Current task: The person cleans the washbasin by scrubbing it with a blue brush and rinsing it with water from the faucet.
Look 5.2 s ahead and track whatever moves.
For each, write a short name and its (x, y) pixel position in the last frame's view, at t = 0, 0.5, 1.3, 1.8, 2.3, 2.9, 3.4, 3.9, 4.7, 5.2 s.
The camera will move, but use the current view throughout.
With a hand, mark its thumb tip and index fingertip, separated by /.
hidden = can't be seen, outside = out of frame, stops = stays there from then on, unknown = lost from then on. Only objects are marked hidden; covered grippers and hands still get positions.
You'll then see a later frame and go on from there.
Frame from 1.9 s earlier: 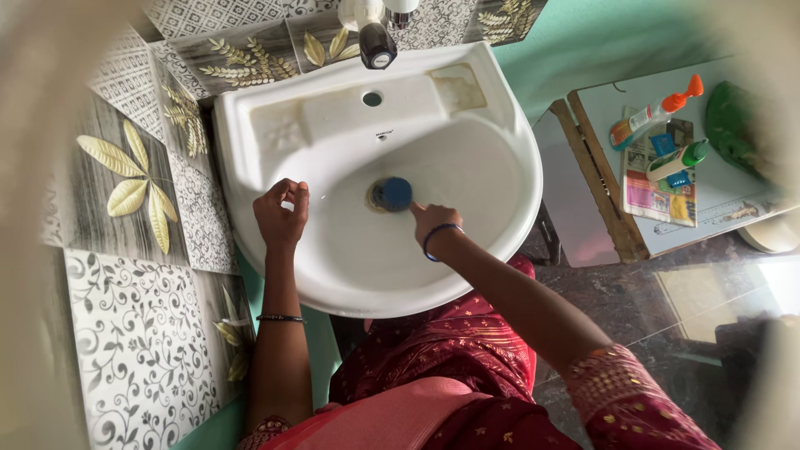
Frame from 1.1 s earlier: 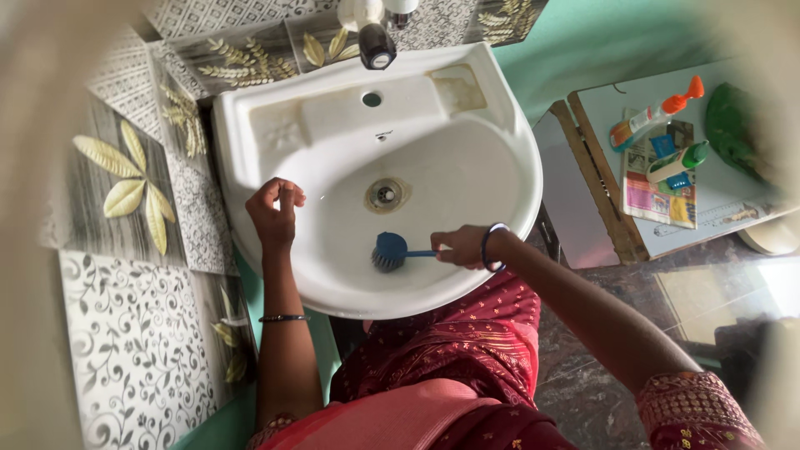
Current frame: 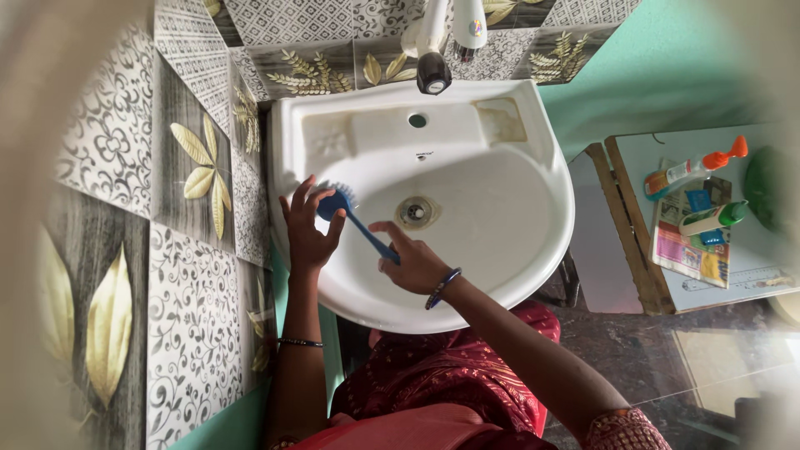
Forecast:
blue scrub brush: (346, 211) (321, 149) (314, 138) (373, 122) (398, 138) (352, 152) (493, 121) (488, 142) (507, 108) (516, 94)
left hand: (345, 209)/(330, 191) (337, 204)/(291, 169) (339, 204)/(306, 176) (343, 207)/(325, 184) (340, 205)/(324, 190) (342, 208)/(327, 193) (339, 204)/(326, 191) (491, 257)/(481, 194) (521, 127)/(524, 141) (500, 67)/(506, 95)
right hand: (381, 261)/(375, 232) (355, 197)/(356, 182) (350, 191)/(350, 169) (392, 179)/(397, 159) (425, 194)/(430, 175) (383, 205)/(385, 184) (494, 174)/(502, 156) (480, 197)/(490, 181) (462, 143)/(460, 138) (464, 123)/(460, 119)

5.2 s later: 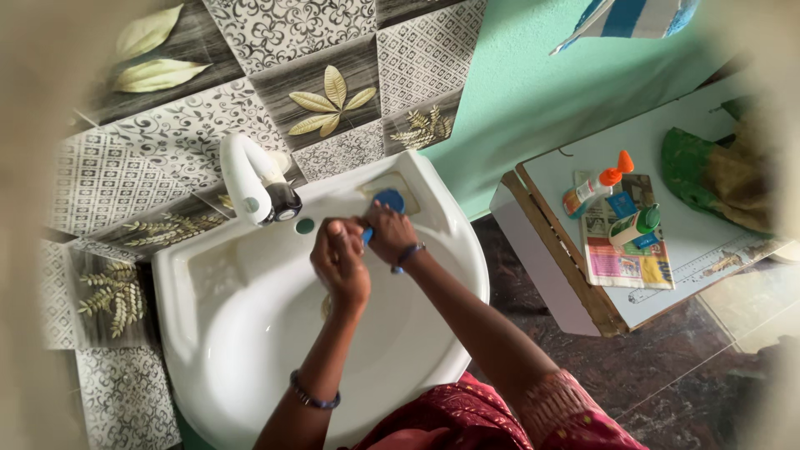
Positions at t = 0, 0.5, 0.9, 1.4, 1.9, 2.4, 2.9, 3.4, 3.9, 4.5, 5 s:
blue scrub brush: (388, 202) (400, 180) (393, 169) (395, 168) (400, 179) (413, 183) (455, 229) (490, 247) (499, 341) (388, 401) (371, 385)
left hand: (335, 224)/(357, 240) (312, 194)/(331, 205) (356, 196)/(367, 204) (356, 173)/(369, 186) (379, 177)/(387, 185) (376, 186)/(385, 200) (377, 217)/(391, 239) (454, 270)/(462, 284) (416, 340)/(434, 354) (324, 387)/(349, 388) (347, 406)/(354, 415)
right hand: (360, 229)/(357, 222) (361, 195)/(372, 203) (366, 194)/(364, 189) (367, 197)/(369, 180) (375, 199)/(377, 184) (389, 202)/(389, 193) (416, 222)/(419, 229) (449, 246)/(454, 247) (445, 341)/(456, 349) (377, 393)/(387, 394) (342, 409)/(340, 397)

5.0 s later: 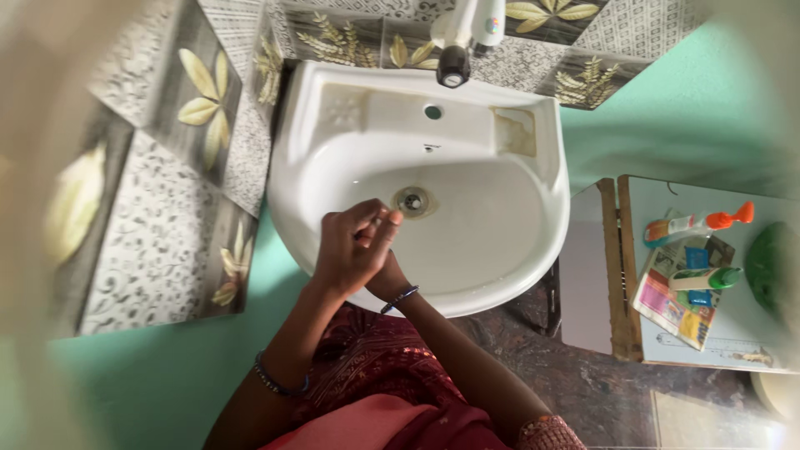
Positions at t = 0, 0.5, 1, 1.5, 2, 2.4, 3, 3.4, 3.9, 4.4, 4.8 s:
blue scrub brush: (388, 248) (373, 241) (396, 138) (344, 117) (345, 105) (325, 101) (333, 107) (332, 92) (384, 95) (338, 74) (324, 116)
left hand: (396, 218)/(389, 236) (429, 290)/(417, 292) (346, 223)/(335, 210) (351, 199)/(325, 178) (350, 207)/(329, 183) (350, 202)/(329, 180) (355, 203)/(340, 194) (355, 204)/(340, 194) (348, 197)/(339, 195) (350, 198)/(340, 195) (353, 205)/(343, 196)
right hand: (350, 254)/(353, 245) (384, 275)/(379, 276) (412, 215)/(407, 216) (389, 167)/(385, 150) (384, 159)/(380, 146) (360, 157)/(360, 145) (365, 167)/(367, 154) (363, 147)/(367, 132) (418, 148)/(422, 137) (358, 130)/(365, 116) (365, 173)/(367, 160)

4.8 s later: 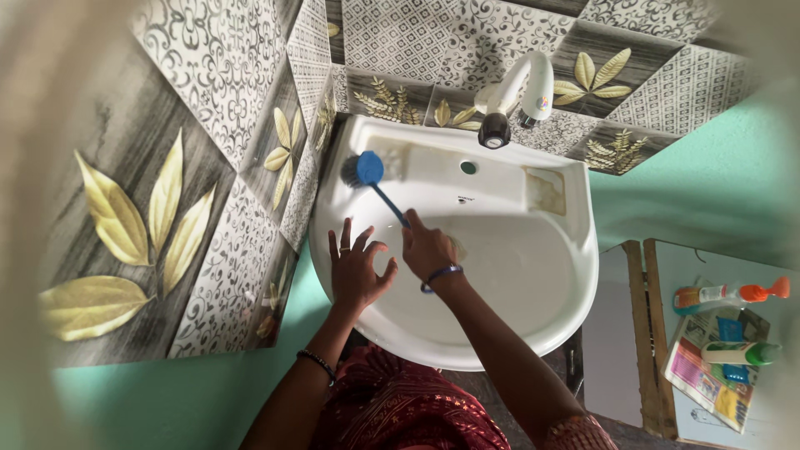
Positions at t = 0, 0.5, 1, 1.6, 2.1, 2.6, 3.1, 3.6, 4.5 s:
blue scrub brush: (372, 180) (376, 197) (395, 188) (387, 249) (424, 313) (432, 303) (430, 289) (440, 280) (448, 243)
left hand: (391, 262)/(381, 253) (384, 260)/(378, 248) (373, 261)/(376, 253) (396, 348)/(403, 322) (411, 352)/(413, 330) (431, 359)/(431, 335) (414, 345)/(419, 320) (408, 331)/(415, 310) (395, 280)/(395, 263)
right hand: (406, 233)/(408, 221) (401, 256)/(407, 237) (404, 244)/(401, 247) (387, 275)/(377, 278) (399, 311)/(402, 322) (409, 315)/(402, 322) (406, 299)/(408, 311) (408, 288)/(405, 300) (409, 245)/(403, 260)

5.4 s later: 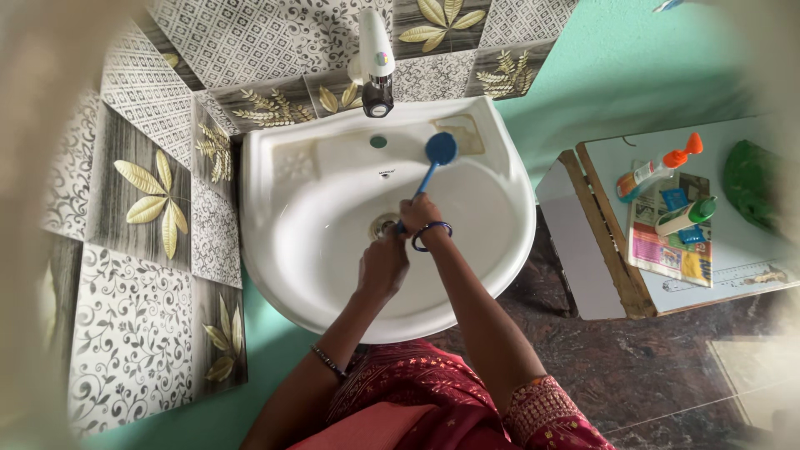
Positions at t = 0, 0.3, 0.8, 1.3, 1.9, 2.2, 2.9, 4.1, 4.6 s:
blue scrub brush: (436, 159) (358, 159) (425, 147) (391, 139) (333, 159) (361, 150) (348, 169) (383, 172) (417, 178)
left hand: (400, 236)/(398, 234) (356, 247)/(354, 242) (411, 224)/(406, 223) (381, 209)/(378, 213) (358, 236)/(349, 240) (369, 231)/(360, 240) (360, 256)/(351, 264) (376, 263)/(368, 263) (393, 265)/(385, 256)
right hand: (404, 200)/(416, 203) (355, 239)/(354, 219) (405, 203)/(408, 197) (375, 189)/(378, 187) (342, 216)/(345, 213) (359, 208)/(361, 204) (347, 227)/(350, 225) (369, 228)/(372, 222) (390, 223)/(397, 226)

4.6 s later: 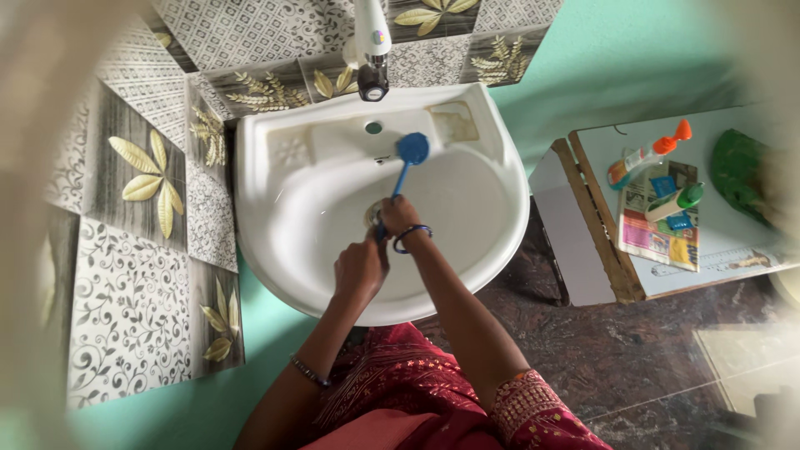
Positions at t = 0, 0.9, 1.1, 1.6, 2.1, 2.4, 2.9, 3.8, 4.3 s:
blue scrub brush: (410, 157) (439, 162) (418, 162) (365, 164) (449, 150) (437, 146) (469, 141) (422, 128) (285, 153)
left hand: (383, 241)/(376, 232) (405, 235)/(400, 225) (389, 240)/(385, 237) (365, 253)/(358, 246) (400, 237)/(401, 235) (345, 255)/(342, 255) (351, 253)/(339, 258) (337, 249)/(327, 249) (334, 247)/(325, 243)
right hand: (383, 204)/(390, 208) (409, 203)/(412, 206) (390, 209)/(398, 213) (359, 227)/(363, 224) (435, 189)/(438, 204) (433, 176)/(435, 189) (496, 184)/(497, 169) (451, 164)/(453, 149) (332, 185)/(329, 165)

